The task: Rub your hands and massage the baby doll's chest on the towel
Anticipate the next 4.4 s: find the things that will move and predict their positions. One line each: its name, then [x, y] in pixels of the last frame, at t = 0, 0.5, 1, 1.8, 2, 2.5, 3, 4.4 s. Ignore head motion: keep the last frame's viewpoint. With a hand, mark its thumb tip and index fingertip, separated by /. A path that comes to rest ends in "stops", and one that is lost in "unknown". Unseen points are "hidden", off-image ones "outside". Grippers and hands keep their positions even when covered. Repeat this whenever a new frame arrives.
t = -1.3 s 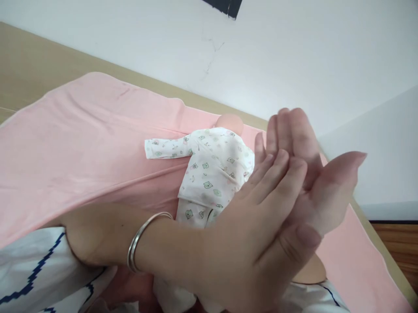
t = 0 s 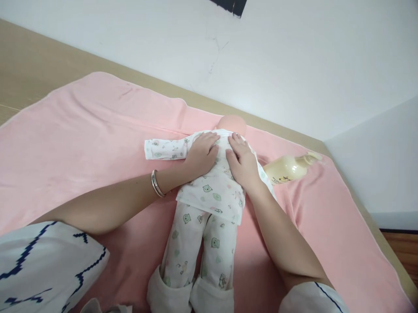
left hand: [214, 144]/[221, 138] [214, 144]/[221, 139] [215, 145]/[221, 140] [223, 153]/[223, 140] [224, 153]/[228, 145] [225, 156]/[225, 144] [221, 154]/[222, 145] [224, 160]/[228, 143]
right hand: [228, 150]/[226, 136] [225, 150]/[225, 136] [223, 155]/[218, 139] [229, 146]/[229, 134] [229, 153]/[231, 138] [233, 147]/[237, 138] [231, 151]/[232, 141] [230, 149]/[240, 138]

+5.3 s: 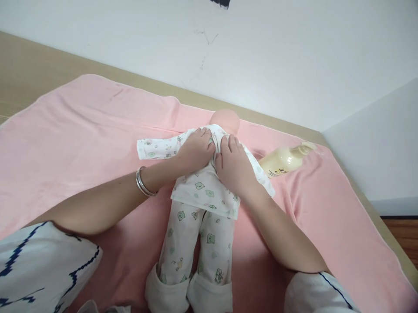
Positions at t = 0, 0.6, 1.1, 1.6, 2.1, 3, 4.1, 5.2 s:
left hand: [209, 141]/[212, 141] [212, 143]/[213, 135] [213, 144]/[210, 131] [209, 144]/[206, 131] [209, 145]/[206, 131] [217, 152]/[220, 147] [214, 156]/[215, 143] [214, 143]/[215, 133]
right hand: [220, 152]/[223, 137] [219, 155]/[223, 140] [223, 144]/[229, 132] [222, 146]/[229, 133] [224, 147]/[229, 133] [226, 149]/[231, 140] [226, 144]/[233, 137] [224, 145]/[228, 133]

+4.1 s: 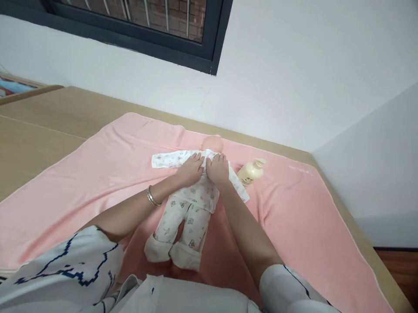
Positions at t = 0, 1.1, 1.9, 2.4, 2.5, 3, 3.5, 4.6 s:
left hand: [201, 166]/[204, 158] [202, 157]/[205, 151] [200, 157]/[205, 152] [200, 156]/[205, 152] [201, 156]/[205, 152] [198, 155]/[204, 150] [240, 139]/[255, 150] [194, 133]/[208, 137]
right hand: [210, 158]/[218, 154] [208, 159]/[214, 151] [205, 162]/[210, 152] [206, 159]/[211, 149] [210, 157]/[215, 145] [206, 163]/[210, 153] [261, 152]/[273, 140] [243, 153]/[245, 163]

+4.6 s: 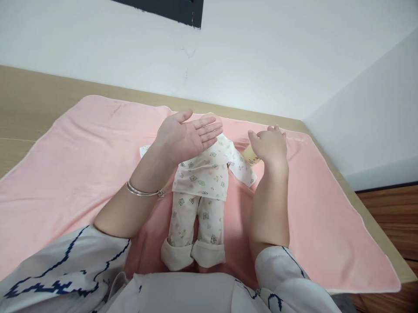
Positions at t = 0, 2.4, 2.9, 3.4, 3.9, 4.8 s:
left hand: [193, 112]/[209, 116] [241, 160]/[247, 129] [189, 114]/[206, 105] [229, 158]/[247, 126] [196, 123]/[202, 119] [200, 141]/[201, 135]
right hand: [252, 130]/[253, 141] [252, 131]/[245, 91] [194, 166]/[194, 119] [241, 142]/[240, 107] [207, 139]/[205, 121] [209, 143]/[216, 133]

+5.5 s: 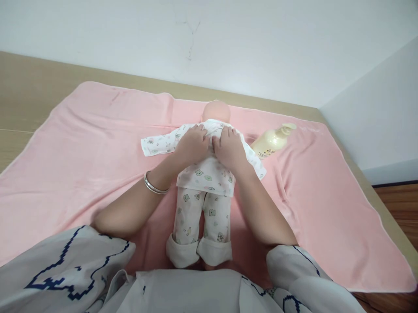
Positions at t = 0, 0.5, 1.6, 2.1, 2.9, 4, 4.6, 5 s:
left hand: [207, 135]/[208, 138] [211, 140]/[212, 133] [206, 134]/[206, 127] [207, 134]/[205, 129] [210, 139]/[209, 137] [209, 134]/[206, 125] [209, 137]/[207, 131] [204, 131]/[207, 130]
right hand: [215, 137]/[224, 127] [220, 133]/[222, 127] [214, 138]/[214, 129] [215, 135]/[222, 125] [218, 137]/[219, 127] [217, 138]/[215, 142] [215, 136]/[221, 125] [216, 142]/[218, 134]

